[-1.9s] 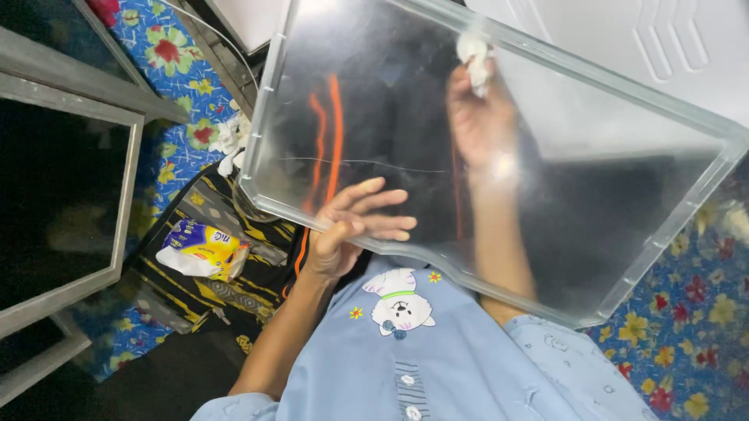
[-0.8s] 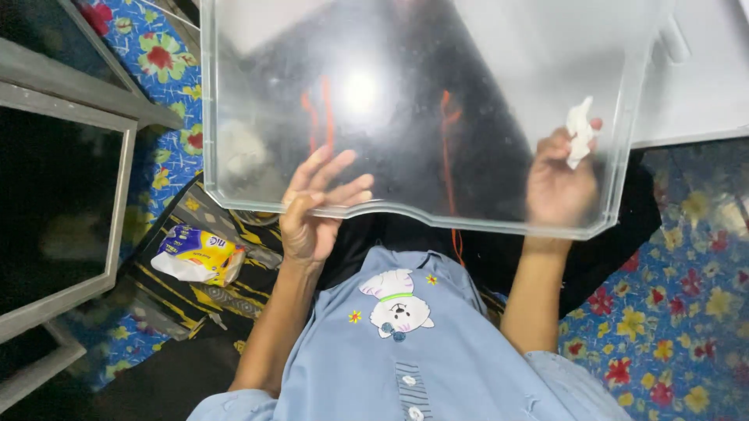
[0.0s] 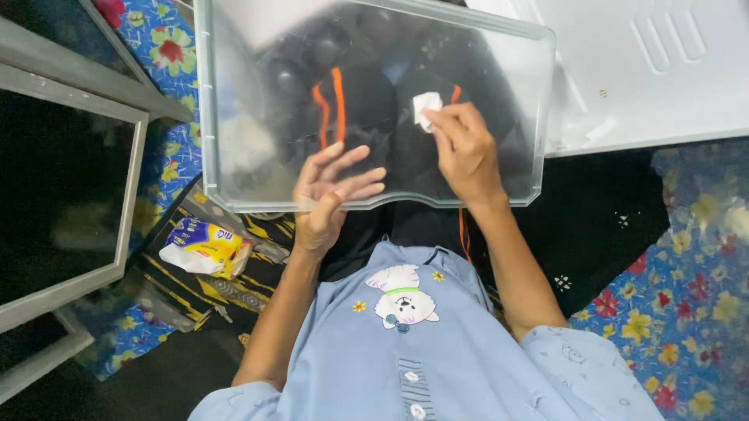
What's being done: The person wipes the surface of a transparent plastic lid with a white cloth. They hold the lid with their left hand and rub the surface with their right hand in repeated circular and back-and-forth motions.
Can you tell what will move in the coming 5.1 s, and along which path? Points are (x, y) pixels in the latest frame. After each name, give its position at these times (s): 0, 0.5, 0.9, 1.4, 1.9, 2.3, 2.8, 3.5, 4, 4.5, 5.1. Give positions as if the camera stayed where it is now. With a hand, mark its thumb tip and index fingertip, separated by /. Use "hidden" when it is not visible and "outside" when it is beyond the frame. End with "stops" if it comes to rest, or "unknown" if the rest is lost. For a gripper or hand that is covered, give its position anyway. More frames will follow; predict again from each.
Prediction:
transparent plastic lid: (377, 105) (376, 104) (377, 103) (400, 83) (461, 148) (459, 139) (446, 112) (411, 73) (402, 62) (405, 64) (420, 77)
crumpled white wiping cloth: (427, 110) (379, 104) (371, 140) (388, 276) (388, 175) (443, 152) (449, 142) (411, 173) (546, 130) (580, 130) (554, 112)
left hand: (344, 193)/(339, 146) (341, 185)/(339, 143) (341, 187)/(338, 144) (331, 190)/(331, 146) (347, 208)/(363, 183) (345, 201)/(360, 177) (336, 191)/(342, 162) (323, 180)/(316, 150) (321, 177)/(313, 147) (323, 177)/(316, 147) (325, 177)/(321, 147)
right hand: (429, 128)/(423, 119) (389, 118)/(379, 107) (385, 152)/(376, 141) (400, 270)/(387, 263) (401, 182)/(394, 174) (449, 167)/(446, 157) (453, 158)/(453, 144) (432, 183)/(429, 167) (538, 149)/(535, 136) (576, 150)/(571, 131) (550, 134)/(552, 117)

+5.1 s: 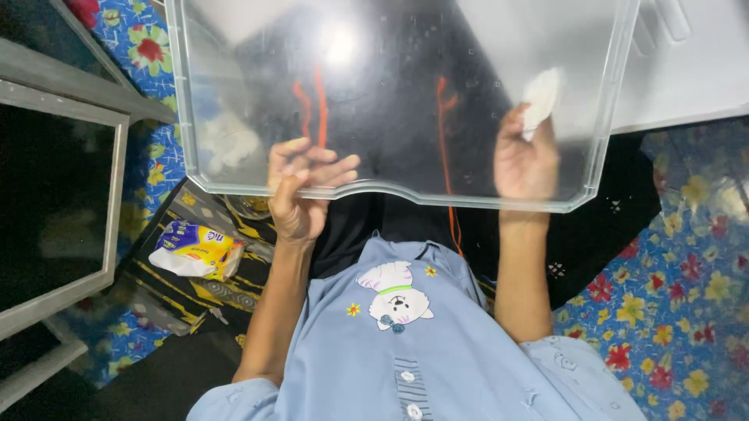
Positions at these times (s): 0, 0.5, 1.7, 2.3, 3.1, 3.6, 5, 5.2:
transparent plastic lid: (400, 68) (408, 73) (409, 101) (420, 94) (439, 115) (410, 97) (366, 129) (368, 125)
crumpled white wiping cloth: (540, 99) (583, 83) (625, 75) (576, 43) (434, 64) (394, 179) (295, 17) (292, 8)
left hand: (308, 174)/(303, 144) (313, 176)/(309, 147) (316, 178)/(317, 153) (319, 175)/(319, 151) (323, 181)/(327, 152) (322, 171)/(321, 146) (330, 195)/(332, 172) (331, 195)/(333, 172)
right hand: (536, 122)/(538, 105) (573, 107)/(567, 89) (617, 107)/(618, 74) (571, 63)/(567, 40) (450, 78)/(449, 66) (406, 184)/(402, 175) (309, 39)/(293, 29) (301, 29)/(287, 18)

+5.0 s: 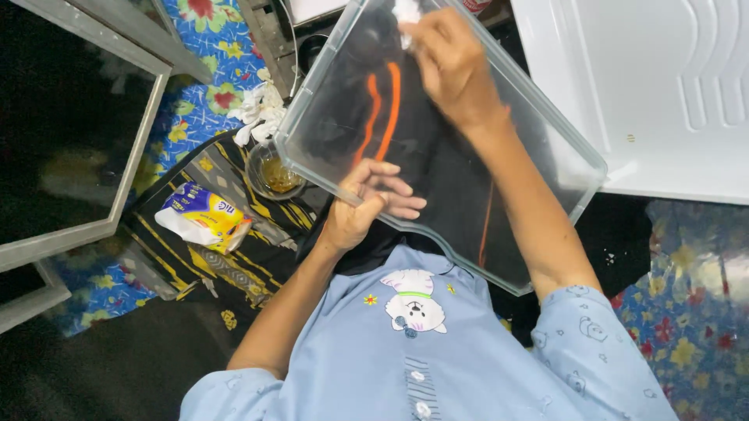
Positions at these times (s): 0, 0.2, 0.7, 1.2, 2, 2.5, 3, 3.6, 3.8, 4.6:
crumpled white wiping cloth: (407, 18) (406, 8) (341, 87) (332, 87) (417, 142) (415, 149) (416, 134) (456, 162) (389, 186) (452, 158)
left hand: (385, 197)/(394, 175) (386, 197)/(394, 175) (399, 199)/(403, 177) (396, 198)/(405, 179) (394, 191)/(402, 170) (377, 173)/(371, 176) (368, 159)/(364, 162) (370, 158)/(366, 159) (363, 154)/(363, 156) (348, 154)/(354, 143)
right hand: (412, 42)/(402, 29) (407, 30)/(398, 17) (356, 103)/(346, 89) (346, 103)/(332, 90) (431, 148)/(421, 142) (431, 158)/(421, 152) (425, 146)/(420, 145) (465, 175)/(456, 174) (409, 197)/(397, 195) (459, 175)/(454, 174)

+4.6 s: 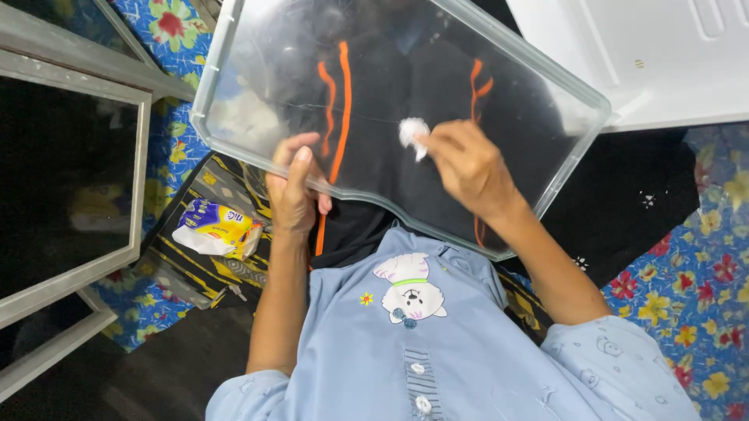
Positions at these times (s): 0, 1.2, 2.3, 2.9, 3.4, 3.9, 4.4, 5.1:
transparent plastic lid: (396, 115) (378, 90) stops
crumpled white wiping cloth: (413, 134) (378, 147) (533, 66) (526, 66) (500, 89) (519, 72) (536, 80) (498, 91)
left hand: (305, 150)/(314, 138) (337, 181)/(321, 128) stops
right hand: (424, 151)/(419, 150) (394, 160)/(385, 161) (550, 77)/(555, 46) (530, 80)/(533, 74) (505, 103)/(512, 94) (533, 88)/(524, 82) (544, 77)/(554, 81) (498, 94)/(521, 77)

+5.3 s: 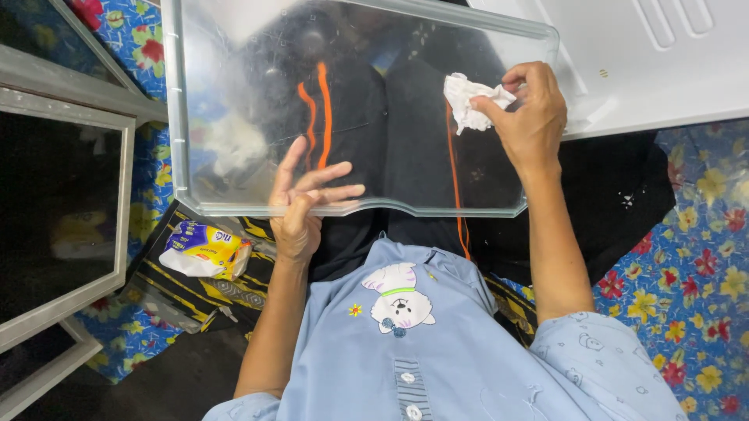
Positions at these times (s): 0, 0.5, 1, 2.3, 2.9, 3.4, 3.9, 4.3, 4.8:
crumpled white wiping cloth: (474, 102) (469, 105) (476, 103) (341, 90) (274, 48) (284, 12) (291, 36) (296, 55) (308, 137)
left hand: (317, 192)/(301, 140) (316, 192)/(298, 139) (315, 191)/(300, 141) (314, 194)/(298, 142) (312, 196)/(300, 142) (310, 195)/(298, 143) (314, 195)/(301, 146) (312, 194)/(302, 142) (282, 186)/(297, 145)
right hand: (472, 102)/(507, 84) (459, 129)/(461, 107) (441, 143)/(476, 90) (350, 107)/(348, 96) (294, 57)/(282, 45) (303, 25)/(294, 20) (212, 9)/(224, 29) (308, 69)/(302, 61) (324, 151)/(316, 148)

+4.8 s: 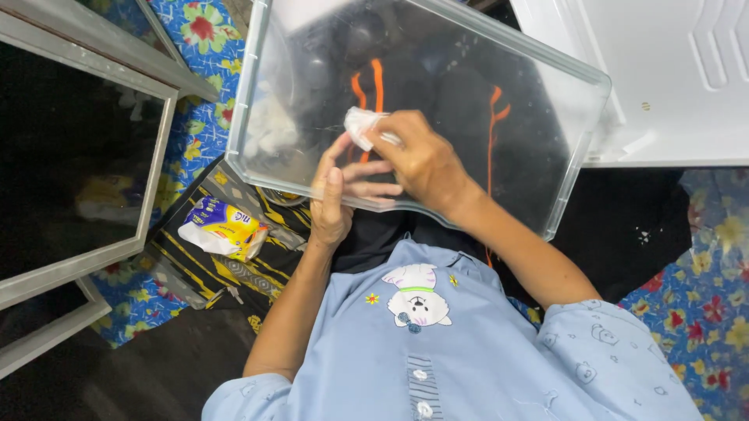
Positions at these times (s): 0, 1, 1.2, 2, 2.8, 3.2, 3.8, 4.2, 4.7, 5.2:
transparent plastic lid: (415, 115) (424, 114) (424, 112) (426, 116) (413, 119) (419, 115) (426, 123) (396, 87) (400, 81) (397, 80)
crumpled white wiping cloth: (365, 127) (575, 96) (480, 159) (512, 160) (350, 172) (269, 153) (535, 155) (527, 160) (523, 143) (521, 94)
left hand: (333, 171)/(349, 134) (353, 165)/(359, 132) (346, 164)/(354, 129) (344, 164)/(355, 129) (294, 168)/(343, 128) (299, 179)/(337, 144) (341, 167)/(350, 130) (331, 179)/(321, 139) (330, 173)/(324, 133) (334, 172)/(329, 132)
right hand: (378, 143)/(371, 139) (574, 120)/(569, 97) (490, 167)/(487, 166) (520, 172)/(512, 167) (368, 182)/(353, 179) (292, 171)/(277, 164) (544, 176)/(535, 159) (539, 176)/(525, 169) (531, 156)/(520, 152) (530, 108)/(520, 98)

